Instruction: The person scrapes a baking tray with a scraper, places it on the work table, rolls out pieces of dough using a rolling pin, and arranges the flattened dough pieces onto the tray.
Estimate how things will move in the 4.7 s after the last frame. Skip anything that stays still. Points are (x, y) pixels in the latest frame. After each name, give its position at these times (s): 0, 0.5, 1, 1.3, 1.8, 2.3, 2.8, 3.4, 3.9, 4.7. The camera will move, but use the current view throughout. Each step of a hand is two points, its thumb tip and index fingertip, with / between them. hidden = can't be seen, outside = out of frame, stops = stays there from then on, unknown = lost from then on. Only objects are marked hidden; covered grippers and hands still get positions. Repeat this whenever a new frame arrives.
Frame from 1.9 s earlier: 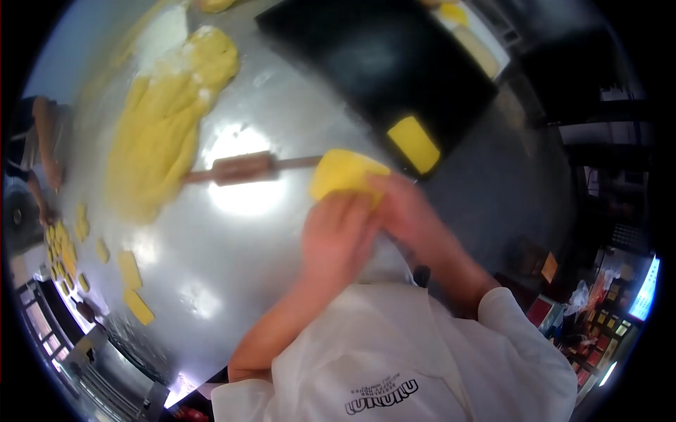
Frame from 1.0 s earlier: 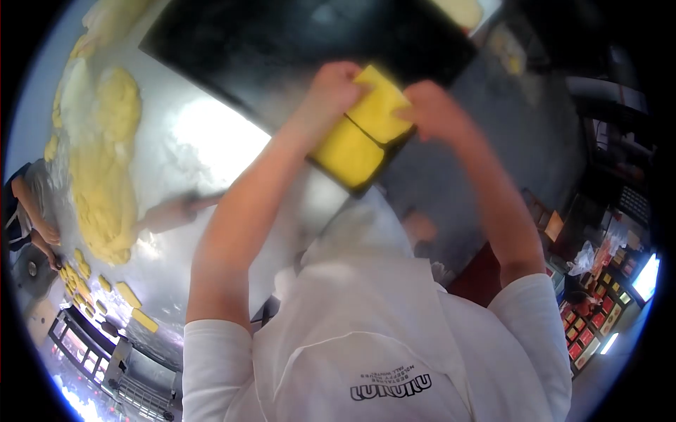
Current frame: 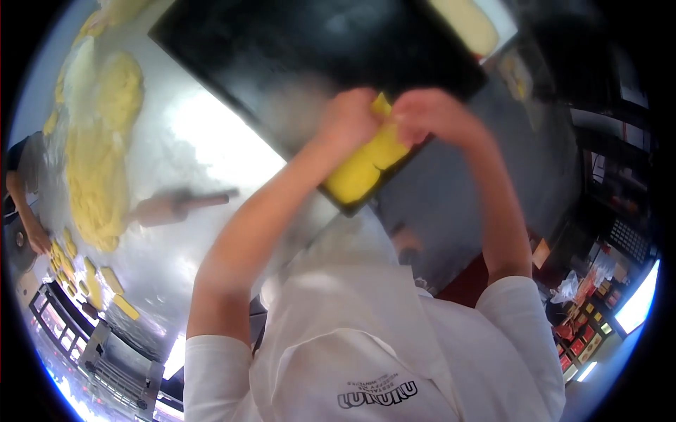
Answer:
wooden rolling pin: (163, 209) (163, 209) (158, 209) (203, 211) (198, 238) (193, 199) (183, 209) (203, 259) (213, 268) (181, 166)
flat yellow dough piece: (387, 135) (258, 188) (179, 266) (186, 269) (186, 271) (195, 265) (183, 282) (177, 282) (177, 282) (191, 292)
left hand: (379, 113)/(371, 104) (265, 207)/(254, 193) (197, 287)/(188, 278) (171, 289)/(157, 277) (176, 273)/(162, 263) (186, 247)/(173, 239) (175, 269)/(150, 267) (184, 282)/(195, 286) (193, 287)/(202, 292) (201, 285)/(194, 280)
right hand: (399, 116)/(397, 121) (351, 91)/(341, 86) (168, 224)/(169, 188) (208, 237)/(215, 209) (203, 262)/(208, 233) (202, 227)/(194, 190) (193, 233)/(175, 197) (202, 268)/(181, 237) (210, 277)/(194, 244) (221, 270)/(226, 259)

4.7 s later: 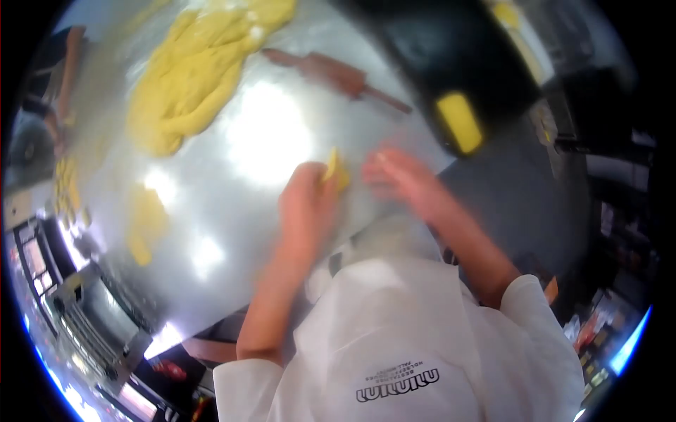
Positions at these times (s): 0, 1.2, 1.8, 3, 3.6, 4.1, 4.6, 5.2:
flat yellow dough piece: (336, 172) (494, 96) (494, 101) (492, 96) (489, 102) (487, 102) (489, 107) (495, 97)
left hand: (331, 181)/(323, 174) (485, 85)/(479, 83) (482, 88)/(476, 85) (471, 84)/(471, 72) (485, 132)/(485, 108) (482, 129)/(482, 112) (467, 86)/(465, 80) (460, 87)/(456, 79)
right hand: (382, 156)/(372, 159) (503, 113)/(505, 118) (507, 104)/(508, 102) (505, 97)/(503, 91) (486, 84)/(488, 77) (485, 80)/(485, 75) (490, 83)/(483, 80) (502, 82)/(492, 82)

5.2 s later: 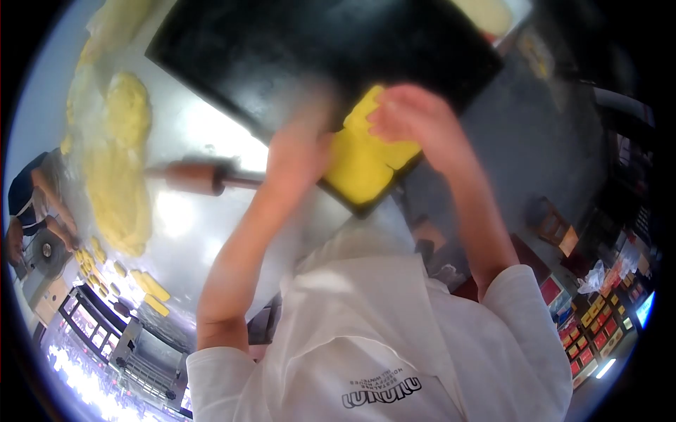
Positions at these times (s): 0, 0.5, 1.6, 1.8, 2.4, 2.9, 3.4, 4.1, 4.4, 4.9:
left hand: (326, 133)/(322, 117) (336, 146)/(329, 142) (296, 145)/(300, 143) (294, 146)/(300, 144) (292, 151)/(298, 150) (303, 154)/(306, 145) (308, 152)/(309, 145) (367, 219)/(367, 197) (367, 219)/(367, 197) (326, 219)/(322, 205)
right hand: (391, 101)/(379, 100) (357, 150)/(352, 152) (347, 158)/(351, 148) (327, 163)/(336, 153) (318, 152)/(330, 147) (334, 138)/(324, 130) (336, 126)/(329, 123) (388, 160)/(389, 158) (388, 160)/(386, 157) (406, 109)/(403, 106)

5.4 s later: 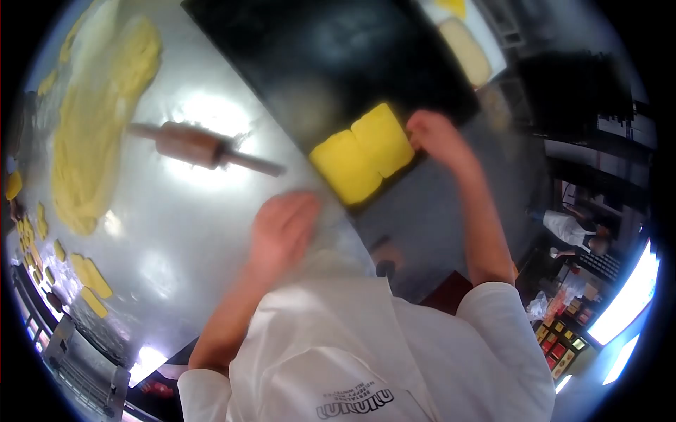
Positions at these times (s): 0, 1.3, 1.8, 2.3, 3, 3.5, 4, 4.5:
wooden rolling pin: (189, 145) (183, 155) (196, 171) (193, 171) (184, 178) (176, 227) (180, 209) (144, 248)
flat yellow dough piece: hidden (76, 294) (73, 292) (81, 273) (116, 262) (134, 254) (144, 257) (146, 262)
left hand: (306, 220)/(314, 207) (142, 286)/(133, 281) (80, 292)/(72, 284) (75, 275)/(72, 273) (142, 265)/(130, 259) (124, 242)/(115, 228) (138, 260)/(128, 249) (117, 262)/(126, 271)
right hand: (414, 131)/(409, 129) (193, 176)/(168, 143) (203, 192)/(189, 163) (196, 192)/(189, 162) (187, 201)/(182, 164) (175, 258)/(190, 237) (188, 234)/(191, 201) (145, 255)/(135, 223)

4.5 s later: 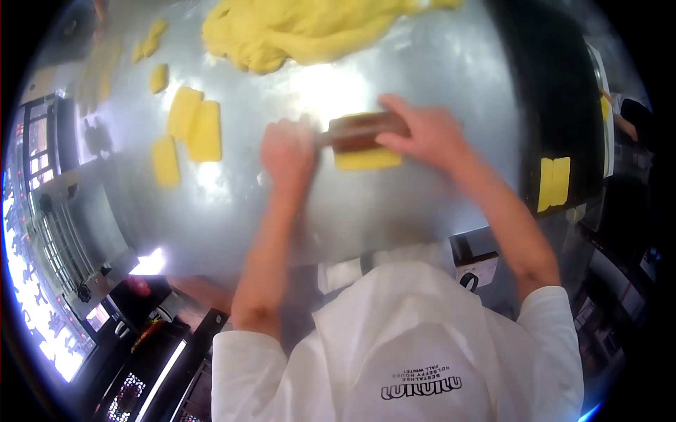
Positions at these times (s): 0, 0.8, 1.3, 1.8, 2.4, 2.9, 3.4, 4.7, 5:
wooden rolling pin: (367, 132) (484, 100) (483, 104) (481, 109) (478, 106) (473, 115) stops
flat yellow dough piece: (367, 148) (376, 141) (430, 169) (419, 177) (416, 177) (413, 177) (411, 175) stops
left hand: (303, 123)/(299, 141) (354, 137)/(342, 130) (423, 189)/(425, 168) (417, 162)/(417, 135) (445, 207)/(437, 160) (399, 222)/(397, 201) (406, 219)/(404, 200) (392, 211)/(378, 180) (397, 207)/(388, 180)
right hand: (384, 140)/(386, 101) (495, 118)/(501, 108) (492, 123)/(500, 110) (489, 125)/(498, 111) (486, 127)/(496, 113) (425, 208)/(439, 174) (434, 200)/(442, 174) (461, 186)/(466, 172) (435, 200)/(440, 184)

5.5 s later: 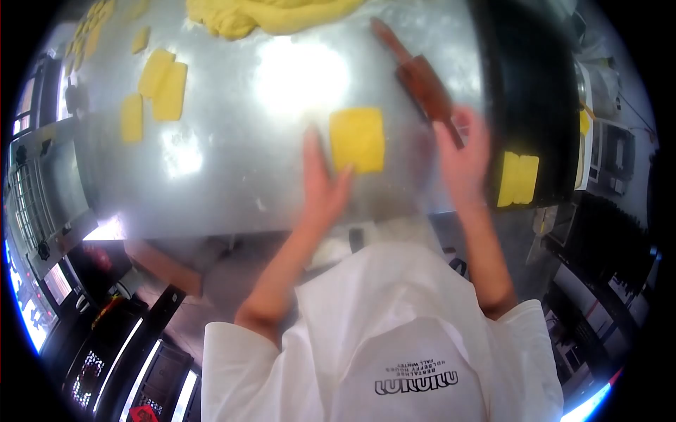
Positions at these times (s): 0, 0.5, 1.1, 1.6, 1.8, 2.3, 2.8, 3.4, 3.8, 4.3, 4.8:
wooden rolling pin: (425, 89) (427, 96) (364, 141) (363, 143) (363, 143) (367, 167) (442, 95) stops
flat yellow dough piece: (357, 140) (357, 140) (357, 140) (357, 140) (357, 140) (357, 140) (357, 140) (357, 140) (362, 144) (439, 179) (552, 180)
left hand: (347, 164)/(316, 129) (362, 145)/(333, 111) (305, 129)/(296, 140) (304, 127)/(295, 145) (304, 127)/(294, 144) (309, 149)/(302, 167) (390, 177)/(375, 125) (320, 114)/(320, 97) (358, 122)/(352, 107) (447, 183)/(451, 174) (558, 163)/(555, 152)
right hand: (436, 127)/(451, 107) (425, 123)/(451, 95) (382, 148)/(387, 114) (377, 143)/(388, 107) (376, 150)/(388, 111) (376, 184)/(393, 136) (449, 119)/(467, 105) (385, 113)/(372, 104) (434, 162)/(426, 155) (441, 201)/(435, 167) (556, 197)/(547, 196)

